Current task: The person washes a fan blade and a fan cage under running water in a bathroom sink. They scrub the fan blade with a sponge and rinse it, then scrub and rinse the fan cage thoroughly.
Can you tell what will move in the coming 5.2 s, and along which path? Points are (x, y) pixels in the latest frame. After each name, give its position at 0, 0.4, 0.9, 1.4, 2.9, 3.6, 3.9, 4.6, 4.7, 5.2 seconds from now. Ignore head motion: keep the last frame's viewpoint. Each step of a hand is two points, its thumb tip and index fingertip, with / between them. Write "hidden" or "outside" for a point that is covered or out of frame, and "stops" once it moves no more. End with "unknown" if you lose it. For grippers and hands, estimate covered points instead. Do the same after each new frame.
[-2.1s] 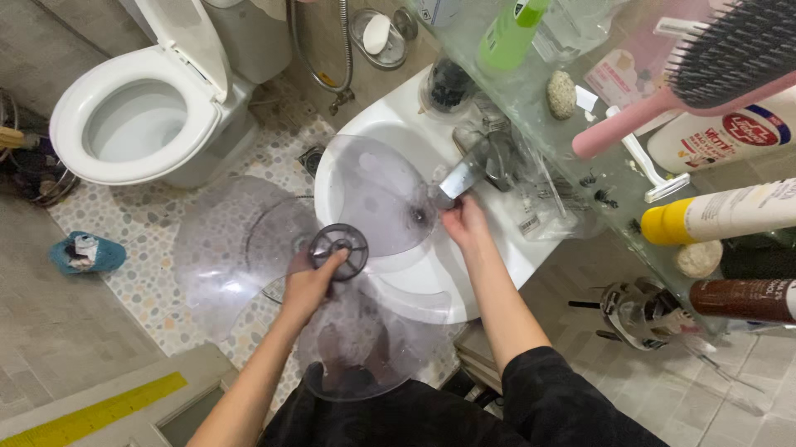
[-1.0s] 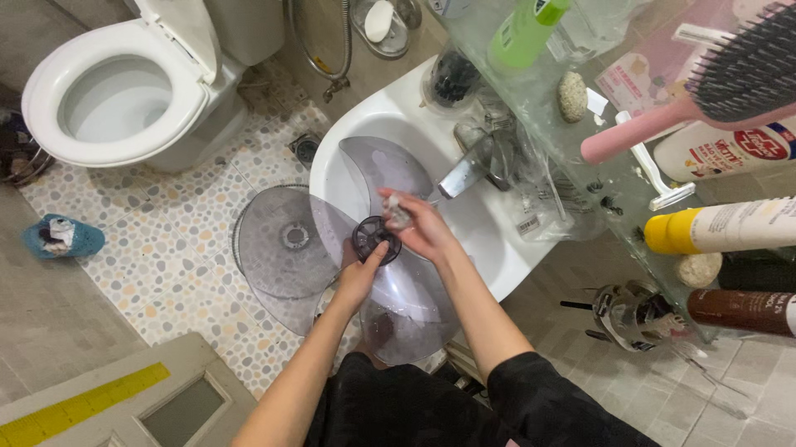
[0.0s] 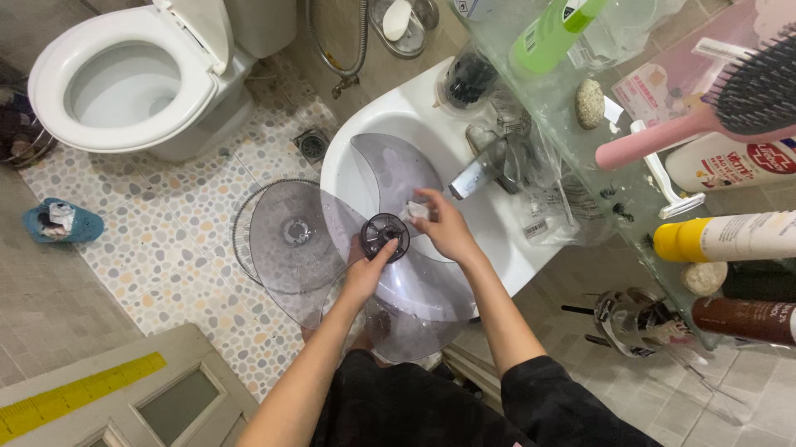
translucent purple fan blade: (384, 238) (393, 235) (412, 225) (413, 216) (380, 230) stops
small grey scrubbing sponge: (418, 212) (439, 195) (429, 198) (422, 199) hidden (396, 218) (396, 220) (401, 241) (401, 243) (403, 229)
left hand: (394, 242)/(378, 236) (405, 243)/(398, 237) (427, 239)/(424, 226) (435, 229)/(431, 218) (385, 246)/(377, 228) (381, 251)/(372, 227) (381, 253)/(373, 227) (387, 250)/(391, 248) (383, 251)/(375, 231) (381, 250)/(374, 226)
right hand: (417, 223)/(418, 199) (455, 198)/(449, 185) (456, 179)/(430, 188) (433, 205)/(430, 194) (418, 229)/(399, 213) (407, 226)/(392, 215) (403, 220)/(405, 221) (404, 241)/(399, 237) (404, 243)/(399, 240) (416, 238)/(408, 230)

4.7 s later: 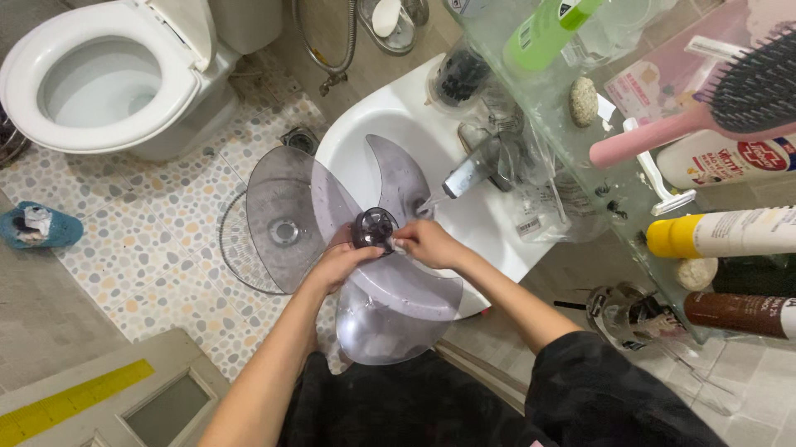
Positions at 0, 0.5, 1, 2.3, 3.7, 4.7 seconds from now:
small grey scrubbing sponge: (396, 243) (398, 230) (394, 240) (391, 242) (378, 229) (378, 237)
left hand: (378, 252)/(369, 232) (376, 252)/(368, 227) (375, 250)/(375, 233) (370, 235)/(381, 226) (375, 246)/(381, 238) (371, 253)/(377, 240)
right hand: (398, 244)/(394, 241) (411, 239)/(403, 231) (396, 239)/(391, 239) (401, 245)/(389, 239) (381, 240)/(376, 234) (386, 248)/(376, 238)

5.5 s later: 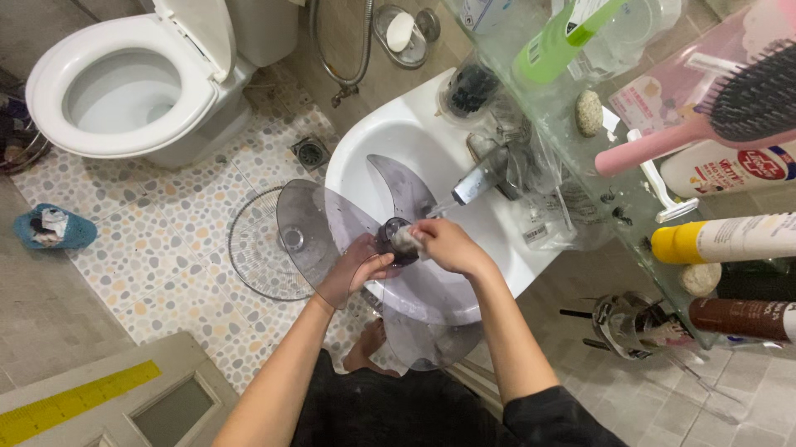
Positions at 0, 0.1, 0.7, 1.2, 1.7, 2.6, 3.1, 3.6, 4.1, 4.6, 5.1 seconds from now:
small grey scrubbing sponge: (407, 237) (407, 223) (391, 231) (387, 233) (394, 239) (393, 238) (381, 235) (393, 223) (406, 211) (393, 234) (392, 236)
left hand: (389, 252)/(385, 248) (389, 252)/(384, 248) (389, 255)/(386, 247) (388, 260)/(387, 250) (388, 263)/(385, 249) (384, 262)/(379, 249) (384, 262)/(380, 250) (386, 265)/(382, 251) (384, 266)/(380, 254) (387, 269)/(383, 249) (390, 274)/(389, 250)
right hand: (417, 234)/(412, 234) (414, 225)/(411, 223) (395, 232)/(390, 226) (393, 237)/(390, 231) (397, 237)/(390, 232) (390, 239)/(379, 241) (397, 246)/(390, 247) (394, 244)/(393, 238) (417, 209)/(415, 207) (389, 232)/(389, 231) (397, 235)/(385, 234)

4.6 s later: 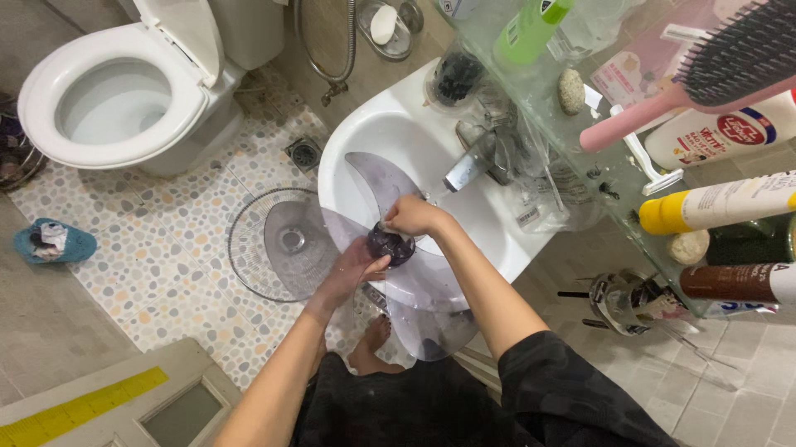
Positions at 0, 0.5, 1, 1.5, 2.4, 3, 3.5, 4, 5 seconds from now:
translucent purple fan blade: (391, 243) (388, 247) (390, 247) (389, 246) (388, 243) (402, 204) (377, 247) (371, 259) (367, 235)
small grey scrubbing sponge: (391, 226) (389, 228) (387, 224) (386, 216) hidden hidden (430, 201) (436, 196) (448, 204)
left hand: (386, 260)/(381, 241) (389, 265)/(387, 242) (389, 265)/(385, 247) (385, 262)/(382, 248) (386, 258)/(386, 248) (415, 216)/(397, 213) (378, 277)/(390, 262) (368, 275)/(372, 265) (362, 262)/(340, 196)
right hand: (387, 225)/(386, 224) (394, 227)/(383, 227) (400, 230)/(387, 233) (388, 224)/(386, 209) (380, 225)/(386, 184) (441, 198)/(429, 191) (451, 198)/(433, 189) (447, 182)/(435, 178) (456, 183)/(449, 182)

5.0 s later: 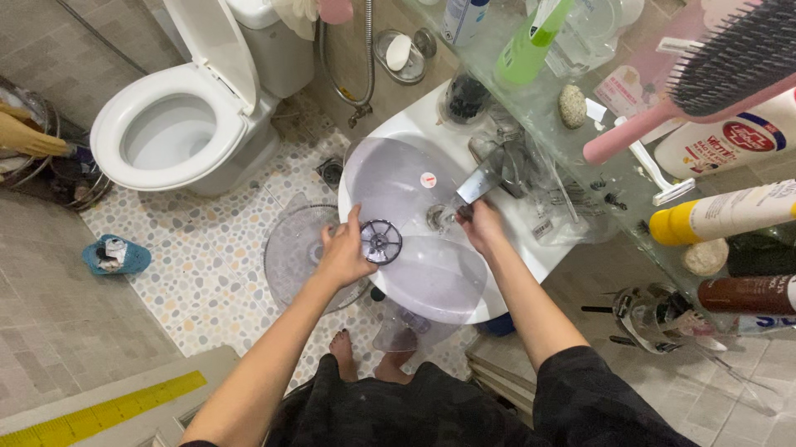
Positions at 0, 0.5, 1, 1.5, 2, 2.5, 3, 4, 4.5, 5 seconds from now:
translucent purple fan blade: (379, 242) (394, 249) (404, 252) (405, 252) (407, 253) (402, 249) (400, 248) stops
small grey scrubbing sponge: (464, 214) (442, 210) (433, 217) (401, 240) (416, 254) (407, 244) (398, 232) (448, 202) (395, 242) (411, 238)
left hand: (375, 268)/(354, 205) (389, 274)/(362, 208) (403, 276)/(375, 223) (401, 274)/(379, 225) (404, 277)/(378, 221) (404, 271)/(379, 219) (398, 271)/(376, 219) (394, 274)/(375, 219) (392, 276)/(383, 228) (392, 273)/(378, 241)
right hand: (472, 193)/(465, 192) (452, 194)/(443, 194) (436, 196)/(435, 208) (410, 237)/(404, 233) (427, 261)/(426, 256) (404, 232)/(408, 226) (408, 233)/(399, 225) (471, 186)/(447, 183) (379, 210)/(398, 228) (406, 199)/(424, 218)

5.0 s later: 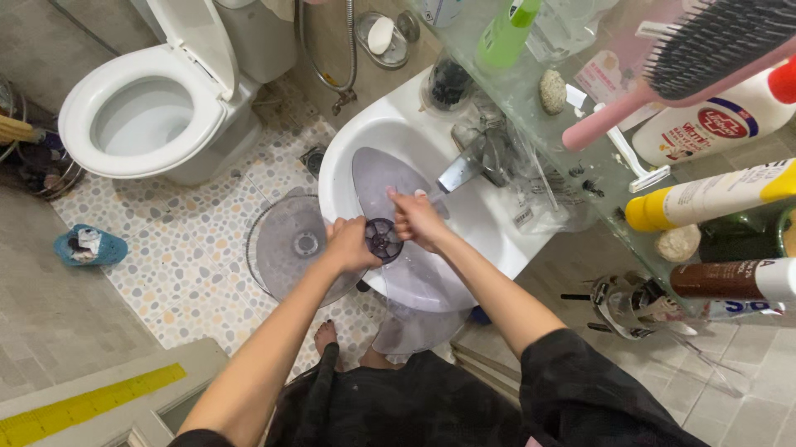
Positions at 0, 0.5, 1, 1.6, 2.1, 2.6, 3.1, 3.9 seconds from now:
translucent purple fan blade: (381, 241) (351, 187) (377, 186) (313, 129) (293, 219) (265, 166) (201, 146) (226, 240)
small grey scrubbing sponge: (396, 229) (412, 226) (387, 200) (410, 197) (444, 281) (462, 262) (461, 262) (454, 339)
white wire fan cage: (300, 244) (300, 244) (300, 244) (300, 244) (300, 244) (300, 244) (407, 141) (370, 255)
left hand: (378, 264)/(363, 233) (318, 184)/(324, 149) (362, 176)/(361, 154) (303, 152)/(274, 110) (315, 225)/(268, 228) (289, 171)/(244, 190) (232, 158)/(177, 180) (273, 285)/(279, 279)
right hand: (390, 190)/(409, 210) (410, 221)/(413, 230) (387, 167)/(372, 175) (399, 178)/(389, 176) (440, 258)/(434, 262) (451, 246)/(456, 260) (454, 240)/(450, 242) (450, 321)/(441, 328)

